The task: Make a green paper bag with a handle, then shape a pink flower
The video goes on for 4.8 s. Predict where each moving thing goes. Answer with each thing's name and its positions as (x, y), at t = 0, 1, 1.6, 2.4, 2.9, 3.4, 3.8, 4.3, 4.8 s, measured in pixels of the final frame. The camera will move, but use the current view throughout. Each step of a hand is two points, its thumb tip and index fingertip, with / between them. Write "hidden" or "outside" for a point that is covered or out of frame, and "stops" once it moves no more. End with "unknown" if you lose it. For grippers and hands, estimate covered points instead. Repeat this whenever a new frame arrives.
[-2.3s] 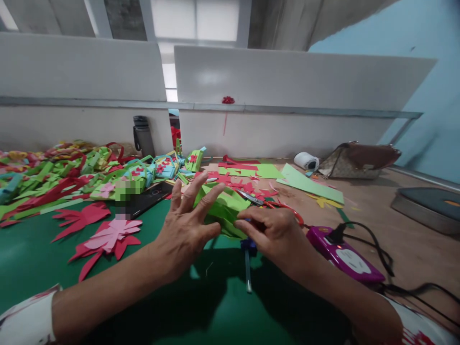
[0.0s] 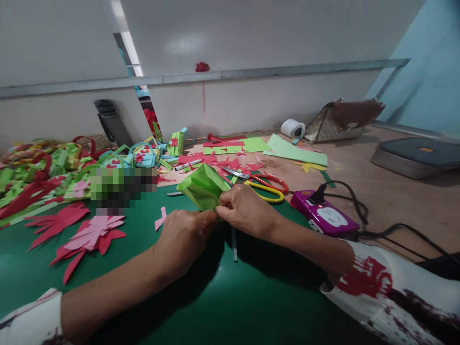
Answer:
right hand: (224, 210)/(235, 216) (220, 205)/(233, 213) (220, 204)/(231, 212) (220, 201)/(230, 211) (219, 200)/(230, 210) (219, 203)/(232, 210) (217, 203)/(228, 211) (216, 203)/(227, 213) (220, 200)/(235, 207)

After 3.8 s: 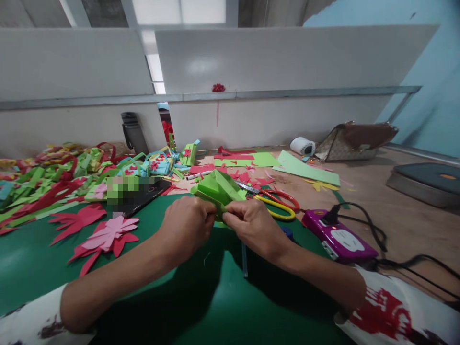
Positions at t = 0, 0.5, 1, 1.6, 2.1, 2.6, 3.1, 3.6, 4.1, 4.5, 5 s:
green paper bag with handle: (218, 195) (217, 193) (217, 198) (221, 200) (222, 211) (223, 212) (224, 213) (223, 213) (222, 211) (224, 212) (224, 214)
left hand: (208, 214)/(207, 228) (211, 216)/(208, 229) (193, 196)/(191, 212) (210, 213)/(207, 220) (211, 219)/(211, 229) (208, 215)/(204, 231) (206, 214)/(203, 229) (203, 209)/(203, 217) (207, 215)/(205, 226) (207, 216)/(201, 231) (207, 215)/(208, 223)
right hand: (230, 216)/(242, 225) (229, 216)/(240, 226) (233, 213)/(248, 221) (233, 219)/(245, 229) (226, 216)/(226, 221) (232, 216)/(246, 224) (230, 218)/(245, 228) stops

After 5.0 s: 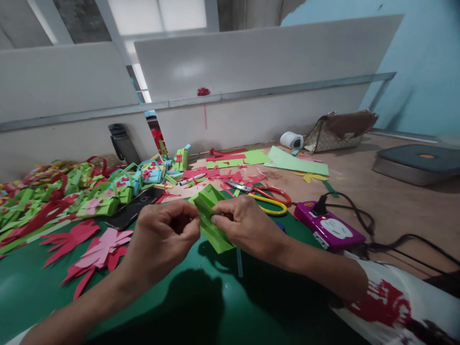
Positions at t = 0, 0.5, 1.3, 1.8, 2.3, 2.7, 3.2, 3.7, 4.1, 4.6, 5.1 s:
green paper bag with handle: (213, 217) (211, 214) (204, 216) (205, 220) (204, 225) (201, 226) (204, 220) (204, 215) (205, 217) (207, 216) (207, 213)
left hand: (195, 220)/(197, 228) (186, 211)/(191, 190) (197, 217)/(199, 210) (201, 224)/(205, 210) (201, 234)/(209, 211) (199, 233)/(210, 206) (198, 229)/(204, 214) (203, 227)/(198, 224) (202, 226)/(197, 217) (202, 227)/(197, 220) (208, 233)/(201, 228)
right hand: (219, 218)/(231, 228) (222, 219)/(233, 230) (217, 206)/(214, 209) (216, 219)/(217, 224) (211, 220)/(211, 223) (209, 222)/(203, 222) (216, 215)/(213, 222) (213, 213)/(214, 219) (210, 217)/(212, 225) (212, 214)/(213, 221) (215, 210)/(214, 219)

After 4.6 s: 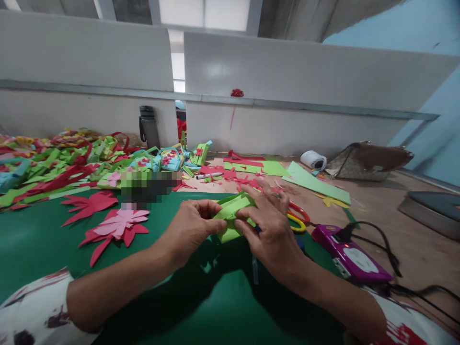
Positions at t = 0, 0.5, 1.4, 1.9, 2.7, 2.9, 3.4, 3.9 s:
green paper bag with handle: (234, 217) (236, 214) (229, 218) (230, 201) (226, 195) (230, 201) (231, 206) (230, 210)
left hand: (229, 226)/(223, 217) (236, 233)/(230, 226) (237, 222)/(230, 230) (228, 209)/(223, 215) (220, 204)/(215, 212) (222, 209)/(217, 216) (222, 214)/(219, 219) (226, 222)/(221, 231)
right hand: (239, 216)/(237, 223) (245, 213)/(240, 220) (237, 226)/(228, 232) (241, 232)/(238, 243) (233, 229)/(226, 214) (229, 232)/(222, 230) (229, 234)/(230, 240) (233, 235)/(237, 241)

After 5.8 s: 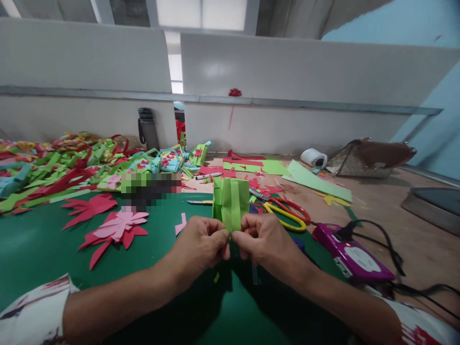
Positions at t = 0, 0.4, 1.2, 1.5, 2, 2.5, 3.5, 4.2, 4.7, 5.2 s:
green paper bag with handle: (231, 204) (233, 207) (234, 206) (233, 202) (223, 193) (224, 219) (223, 232) (225, 234) (224, 236) (222, 240)
left hand: (233, 232)/(229, 254) (230, 235)/(223, 252) (230, 232)/(222, 245) (224, 226)/(218, 240) (196, 200)/(198, 206) (203, 210)/(204, 216) (205, 221)/(199, 222) (203, 232)/(206, 232) (205, 234)/(202, 238) (203, 231)/(212, 223)
right hand: (237, 237)/(246, 243) (236, 238)/(246, 245) (236, 244)/(236, 251) (235, 237)/(234, 240) (251, 212)/(268, 234) (243, 205)/(237, 198) (243, 221)/(239, 226) (241, 222)/(241, 226) (239, 224)/(242, 229) (250, 231)/(241, 240)

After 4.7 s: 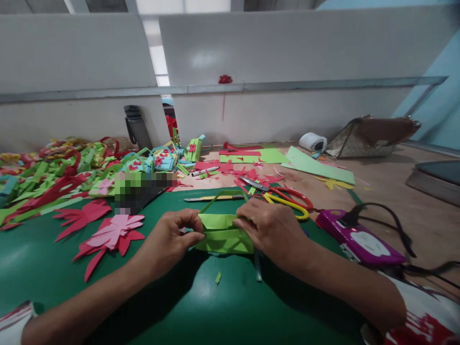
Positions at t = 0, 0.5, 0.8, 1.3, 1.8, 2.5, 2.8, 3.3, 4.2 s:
green paper bag with handle: (224, 234) (221, 238) (217, 241) (212, 238) (211, 240) (218, 244) (225, 241) (221, 241) (222, 228)
left hand: (202, 233)/(200, 239) (200, 231)/(209, 221) (202, 246)/(209, 227) (190, 247)/(201, 230) (190, 249)/(198, 232) (204, 249)/(216, 230) (201, 240)/(213, 221) (205, 253)/(217, 228) (207, 237)/(219, 212)
right hand: (238, 219)/(241, 224) (249, 226)/(241, 236) (234, 248)/(231, 239) (236, 250)/(221, 235) (236, 247)/(220, 235) (231, 247)/(216, 243) (240, 231)/(228, 224) (237, 233)/(223, 232) (233, 219)/(222, 219)

